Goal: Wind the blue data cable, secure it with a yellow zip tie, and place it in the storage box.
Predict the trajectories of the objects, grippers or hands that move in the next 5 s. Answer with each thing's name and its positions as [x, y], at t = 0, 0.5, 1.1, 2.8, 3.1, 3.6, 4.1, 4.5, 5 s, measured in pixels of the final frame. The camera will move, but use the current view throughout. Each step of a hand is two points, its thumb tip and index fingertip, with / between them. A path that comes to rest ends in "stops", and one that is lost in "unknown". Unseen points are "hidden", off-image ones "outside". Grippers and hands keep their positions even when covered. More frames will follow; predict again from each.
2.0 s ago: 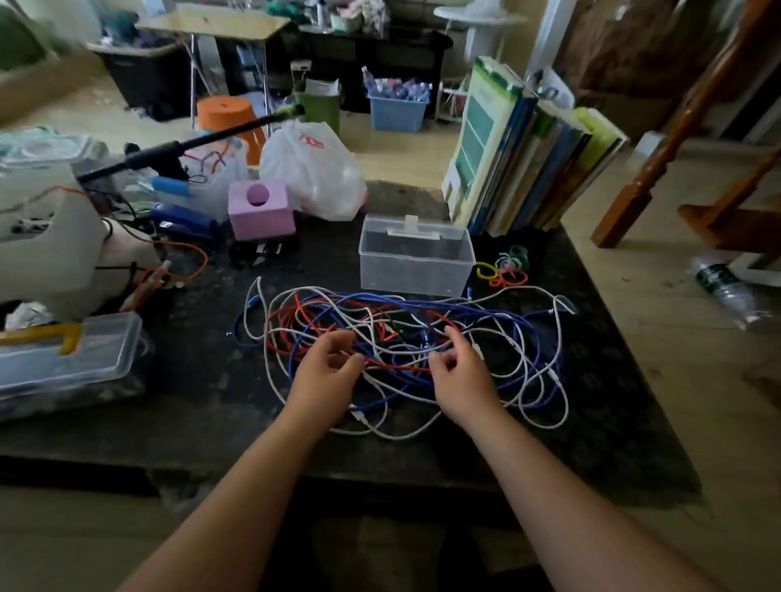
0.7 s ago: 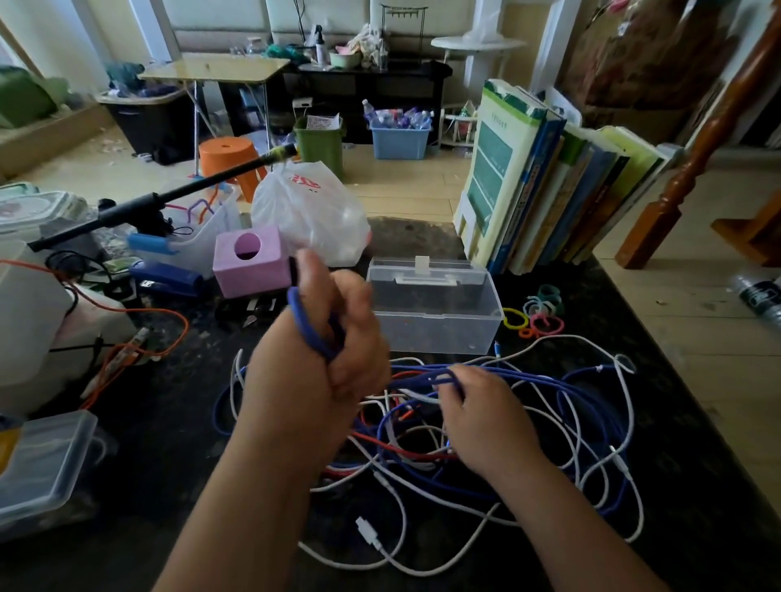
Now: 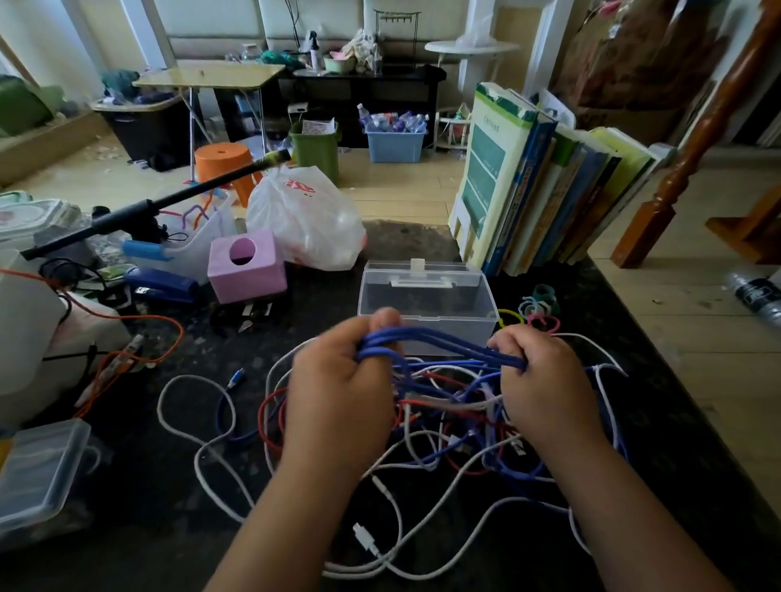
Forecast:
blue data cable: [421, 342] [429, 348] [363, 337] [270, 331] [314, 333] [415, 365] [274, 319] [298, 328] [392, 363]
tangle of white, red and blue cables: [427, 439] [427, 439] [427, 439] [434, 430] [438, 438] [465, 455] [435, 418] [432, 437] [453, 457]
left hand: [386, 310]/[406, 337] [479, 386]/[460, 373] [393, 307]/[403, 352] [293, 297]/[296, 328] [327, 302]/[364, 333] [452, 391]/[459, 400] [296, 295]/[331, 317] [343, 298]/[366, 329] [422, 353]/[424, 375]
right hand: [508, 340]/[488, 353] [456, 363]/[451, 379] [468, 388]/[469, 405] [455, 384]/[486, 338] [459, 374]/[495, 332] [448, 387]/[480, 334] [514, 373]/[514, 345] [433, 391]/[432, 375] [421, 383]/[422, 396]

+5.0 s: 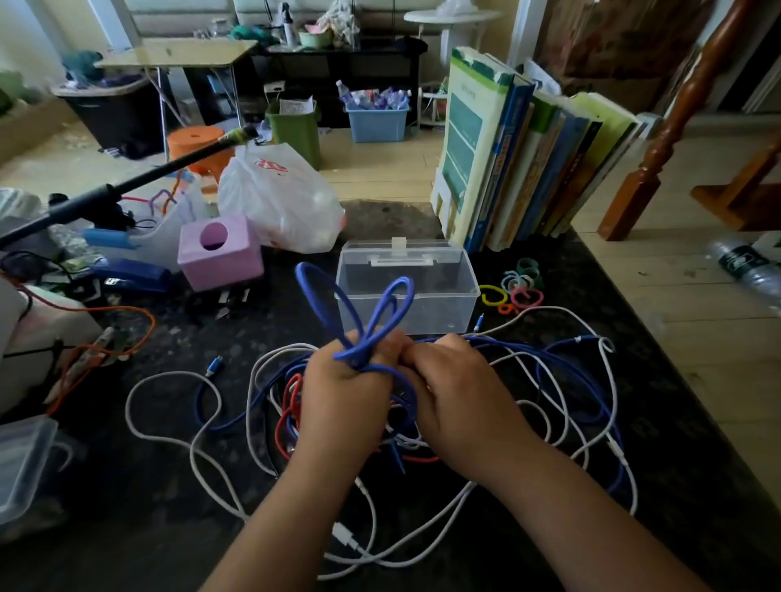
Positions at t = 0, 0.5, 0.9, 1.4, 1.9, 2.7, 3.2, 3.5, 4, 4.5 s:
blue data cable: [362, 342] [278, 298] [392, 337] [345, 333] [415, 354] [324, 302] [413, 356] [394, 340] [375, 335] [182, 277]
tangle of white, red and blue cables: [415, 433] [408, 403] [422, 434] [423, 425] [426, 426] [436, 418] [432, 430] [434, 428] [417, 438] [419, 415]
left hand: [395, 331]/[397, 353] [327, 295]/[330, 321] [421, 369]/[418, 363] [385, 320]/[400, 335] [408, 383]/[430, 377] [383, 302]/[383, 340] [425, 371]/[423, 353] [390, 358]/[413, 352] [404, 349]/[391, 358] [235, 288]/[256, 301]
right hand: [395, 361]/[398, 375] [434, 358]/[438, 375] [400, 377]/[397, 367] [419, 378]/[420, 387] [419, 365]/[420, 385] [426, 354]/[421, 375] [403, 396]/[397, 400] [398, 383]/[391, 388] [406, 384]/[394, 377] [439, 331]/[436, 352]

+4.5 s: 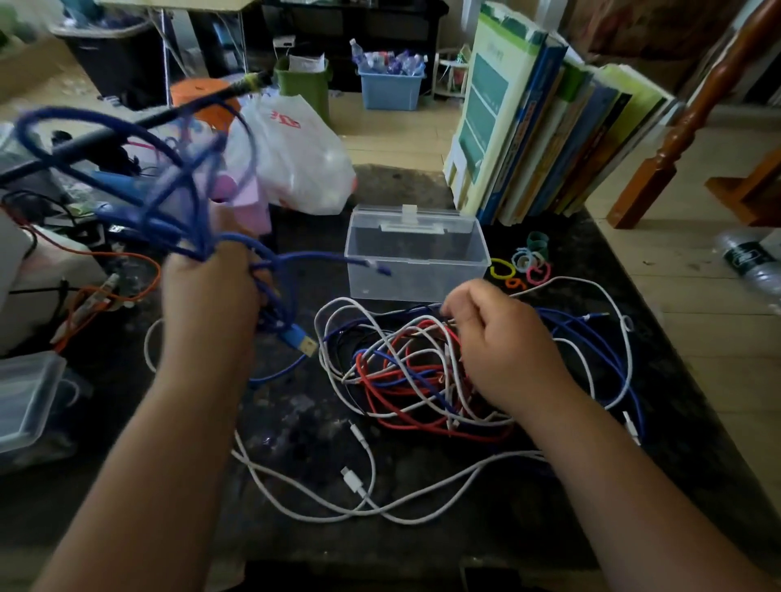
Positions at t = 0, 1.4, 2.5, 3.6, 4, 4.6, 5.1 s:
blue data cable: [195, 220] [371, 247] [371, 236] [417, 221] [370, 325] [433, 297] [385, 287]
tangle of white, red and blue cables: [427, 372] [459, 371] stops
left hand: [249, 235]/[268, 251] [401, 260]/[434, 284] [384, 232]/[433, 232] [341, 212]/[388, 219] [376, 239]/[417, 254] [409, 290]/[435, 349] [312, 212]/[461, 249]
right hand: [452, 291]/[447, 313] [410, 345]/[394, 298] [374, 343]/[370, 394] [462, 279]/[430, 300] [358, 416]/[358, 440] [580, 244]/[545, 264] [469, 300]/[464, 342]

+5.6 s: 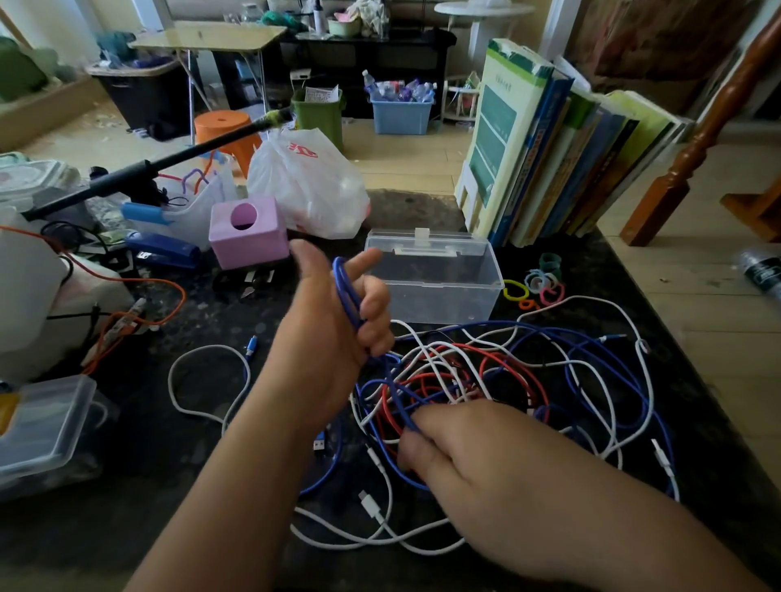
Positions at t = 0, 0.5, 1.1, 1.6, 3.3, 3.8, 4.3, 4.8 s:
blue data cable: [350, 299] [467, 363] [365, 312] [423, 353] [433, 355] [402, 303] [356, 317] [414, 340]
left hand: [308, 231]/[393, 251] [412, 300]/[515, 389] [273, 244]/[391, 249] [488, 383]/[426, 381] [397, 263]/[487, 360] [290, 238]/[477, 262] [300, 246]/[388, 259] [462, 353]/[415, 390]
right hand: [386, 422]/[422, 466] [537, 261]/[514, 284] [361, 464]/[381, 453] [483, 363]/[488, 372] [457, 371]/[470, 394] [455, 342]/[448, 374] [341, 533]/[345, 525] [512, 376]/[504, 357]

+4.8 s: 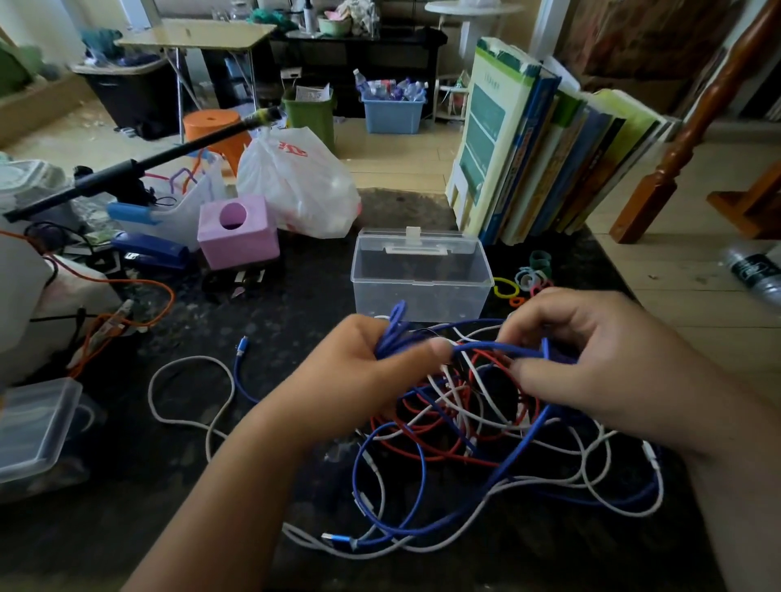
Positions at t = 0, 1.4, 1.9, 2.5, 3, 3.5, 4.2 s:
blue data cable: [403, 339] [402, 319] [316, 297] [426, 360] [339, 294] [475, 350] [384, 313]
left hand: [450, 351]/[404, 389] [459, 311]/[437, 340] [353, 274]/[335, 321] [424, 321]/[392, 400] [258, 228]/[379, 254] [481, 346]/[458, 406] [435, 301]/[409, 339]
right hand: [499, 373]/[491, 354] [407, 478]/[387, 508] [454, 391]/[457, 409] [578, 259]/[549, 280] [356, 517]/[335, 514] [541, 414]/[502, 417] [402, 394]/[376, 406]

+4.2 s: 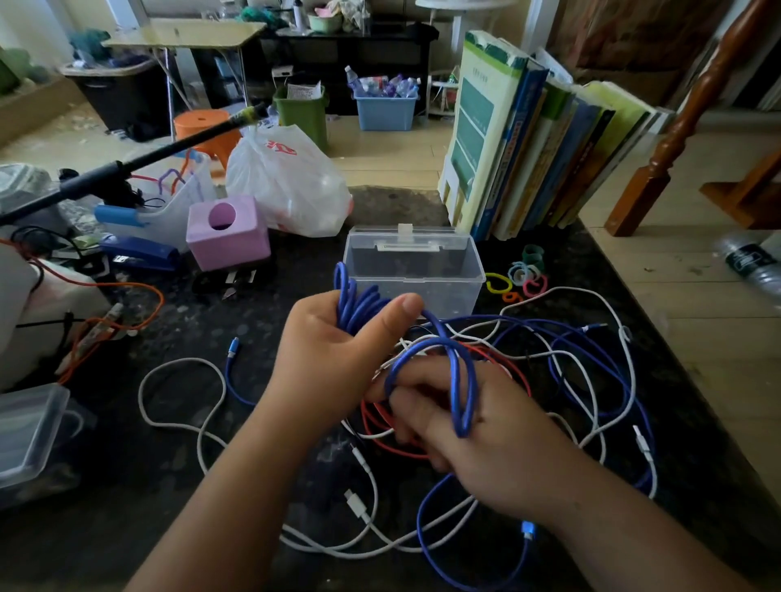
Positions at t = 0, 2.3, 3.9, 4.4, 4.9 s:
blue data cable: [369, 311] [373, 337] [419, 342] [332, 298] [369, 308]
left hand: [420, 298]/[395, 337] [412, 333]/[366, 380] [352, 260]/[447, 378] [235, 235]/[377, 251] [389, 286]/[421, 351]

